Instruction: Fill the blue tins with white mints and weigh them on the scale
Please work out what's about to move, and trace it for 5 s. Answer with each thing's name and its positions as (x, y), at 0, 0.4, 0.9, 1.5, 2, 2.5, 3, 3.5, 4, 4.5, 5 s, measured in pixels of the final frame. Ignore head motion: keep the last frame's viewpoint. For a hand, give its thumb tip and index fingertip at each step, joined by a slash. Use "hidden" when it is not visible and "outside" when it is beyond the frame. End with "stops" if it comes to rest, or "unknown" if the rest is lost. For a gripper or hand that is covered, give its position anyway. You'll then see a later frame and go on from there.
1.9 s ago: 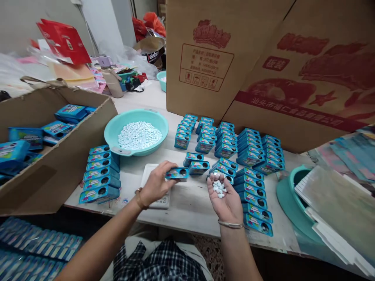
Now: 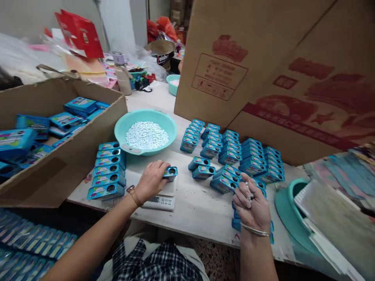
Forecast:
blue mint tin: (168, 173) (169, 174) (168, 175) (207, 179) (202, 179) stops
blue mint tin: (224, 184) (224, 184) (224, 184) (224, 184) (230, 187) (186, 185) (163, 174) (163, 174) (164, 174) (164, 175) (164, 169)
handful of white mints: (249, 194) (274, 212) (274, 211) (283, 219) (296, 228) (278, 217) (228, 187) (196, 169) (179, 162) (186, 168) (180, 178)
left hand: (168, 178)/(172, 167) (173, 181)/(171, 153) (172, 178)/(172, 153) (203, 183)/(208, 174) (225, 192)/(235, 184) (185, 190)/(189, 169) (147, 180)/(117, 153) (146, 182)/(132, 161) (169, 179)/(168, 162) (164, 178)/(165, 169) (168, 172)/(175, 172)
right hand: (246, 183)/(242, 175) (272, 203)/(267, 194) (272, 203)/(268, 195) (281, 208)/(278, 200) (293, 215)/(291, 206) (274, 207)/(272, 199) (226, 179)/(226, 175) (195, 157)/(195, 154) (179, 147)/(178, 146) (189, 157)/(188, 156) (183, 168)/(182, 166)

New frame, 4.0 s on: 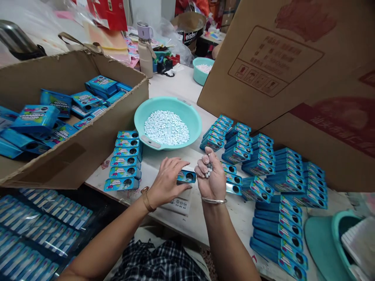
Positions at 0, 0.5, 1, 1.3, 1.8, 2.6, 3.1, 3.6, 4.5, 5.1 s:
handful of white mints: (208, 169) (212, 175) (201, 185) (202, 187) (203, 186) (235, 196) (229, 195) (222, 195) (206, 191) (231, 225)
left hand: (190, 185)/(190, 165) (184, 182)/(186, 172) (191, 178)/(200, 180) (191, 177)/(198, 180) (190, 178)/(198, 177) (134, 187)/(127, 173) (143, 192)/(141, 180) (186, 183)/(191, 173) (199, 184)/(207, 180) (195, 187)/(198, 164)
right hand: (210, 151)/(208, 149) (217, 163)/(216, 162) (205, 173)/(206, 172) (206, 174)/(207, 172) (206, 175)/(208, 174) (235, 185)/(235, 180) (227, 180)/(226, 176) (221, 179)/(220, 177) (209, 181)/(211, 179) (232, 206)/(229, 208)

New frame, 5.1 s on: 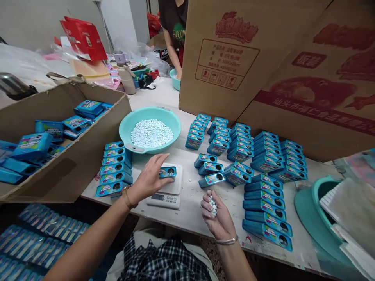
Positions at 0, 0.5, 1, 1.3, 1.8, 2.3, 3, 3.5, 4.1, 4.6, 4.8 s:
blue mint tin: (212, 180) (213, 180) (203, 175) stops
blue mint tin: (166, 173) (166, 174) (166, 174) (174, 179) (217, 181) (215, 185) stops
blue mint tin: (243, 168) (243, 168) (243, 168) (243, 168) (243, 168) (248, 167) (170, 160) (164, 171) stops
blue mint tin: (237, 176) (237, 176) (237, 176) (237, 176) (237, 176) (245, 177) (170, 173) (129, 198) (186, 210) (163, 198) (163, 198)
handful of white mints: (213, 207) (228, 214) (222, 213) (218, 213) (253, 233) (248, 238) (224, 225) (213, 204) (213, 186) (197, 167) (179, 158)
left hand: (174, 178)/(173, 158) (196, 187)/(196, 188) (191, 200)/(191, 180) (174, 183)/(176, 175) (213, 184)/(220, 176) (239, 183)/(257, 163) (172, 177)/(176, 156) (136, 204)/(136, 187) (191, 219)/(200, 208) (186, 206)/(166, 180) (172, 175)/(163, 157)
right hand: (212, 190)/(210, 193) (223, 200)/(226, 204) unknown

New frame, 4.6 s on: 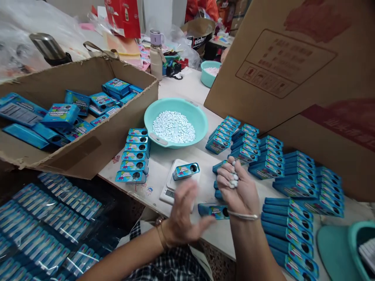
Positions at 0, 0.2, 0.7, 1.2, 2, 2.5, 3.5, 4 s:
handful of white mints: (234, 179) (212, 163) (204, 158) (204, 160) (221, 159) (213, 160) (285, 203) (285, 211)
left hand: (213, 218)/(199, 186) (198, 179)/(195, 157) (195, 173)/(196, 163) (195, 174)/(195, 164) (183, 170)/(183, 157) (185, 168)/(185, 169) (151, 184)/(150, 175) (173, 203)/(176, 191)
right hand: (234, 160)/(231, 159) (219, 146)/(215, 146) (211, 144)/(206, 145) (211, 145)/(206, 147) (226, 147)/(222, 147) (221, 147)/(216, 148) (286, 190)/(289, 188) (286, 198)/(289, 197)

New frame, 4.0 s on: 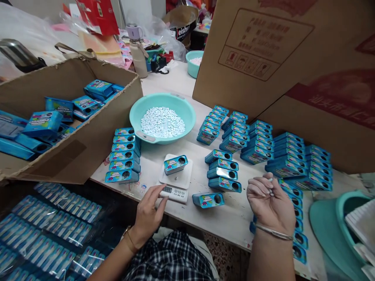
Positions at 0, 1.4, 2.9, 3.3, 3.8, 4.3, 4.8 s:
blue mint tin: (176, 164) (181, 162) (230, 199) stops
blue mint tin: (209, 200) (209, 200) (212, 198) (182, 169) (176, 167) stops
handful of white mints: (270, 191) (283, 202) (325, 240) (310, 231) (250, 186) (206, 161) (188, 154)
left hand: (164, 197)/(166, 185) (186, 162)/(189, 155) (214, 203)/(218, 188) (186, 174)/(186, 162) (142, 181)/(111, 157) (162, 182)/(150, 155) (185, 170)/(187, 159)
right hand: (270, 178)/(273, 177) (286, 188)/(286, 186) (327, 227)/(329, 226) (312, 217)/(313, 213) (253, 178)/(253, 174) (213, 151)/(210, 154) (195, 144)/(194, 143)

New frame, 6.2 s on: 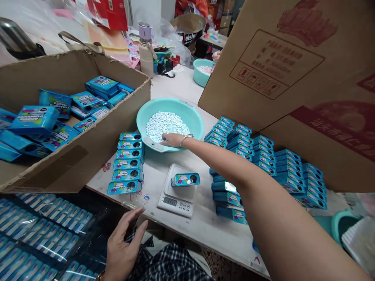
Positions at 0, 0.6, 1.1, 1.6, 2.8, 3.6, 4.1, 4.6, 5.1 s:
handful of white mints: (165, 138) (188, 127) (213, 155) (209, 168) (229, 173) (207, 172) (236, 170) (250, 174) (218, 168)
left hand: (144, 224)/(142, 209) (168, 201)/(168, 188) (194, 177)/(194, 178) (196, 185)/(198, 174) (168, 186)/(167, 175) (196, 186)/(198, 174) (173, 188)/(169, 168) (155, 195)/(152, 183) (192, 191)/(193, 172)
right hand: (160, 146)/(163, 142) (186, 114)/(187, 118) (216, 143)/(215, 143) (219, 154)/(213, 154) (230, 162)/(232, 161) (218, 157)/(213, 158) (238, 158)/(237, 159) (253, 164)/(254, 164) (223, 157)/(218, 158)

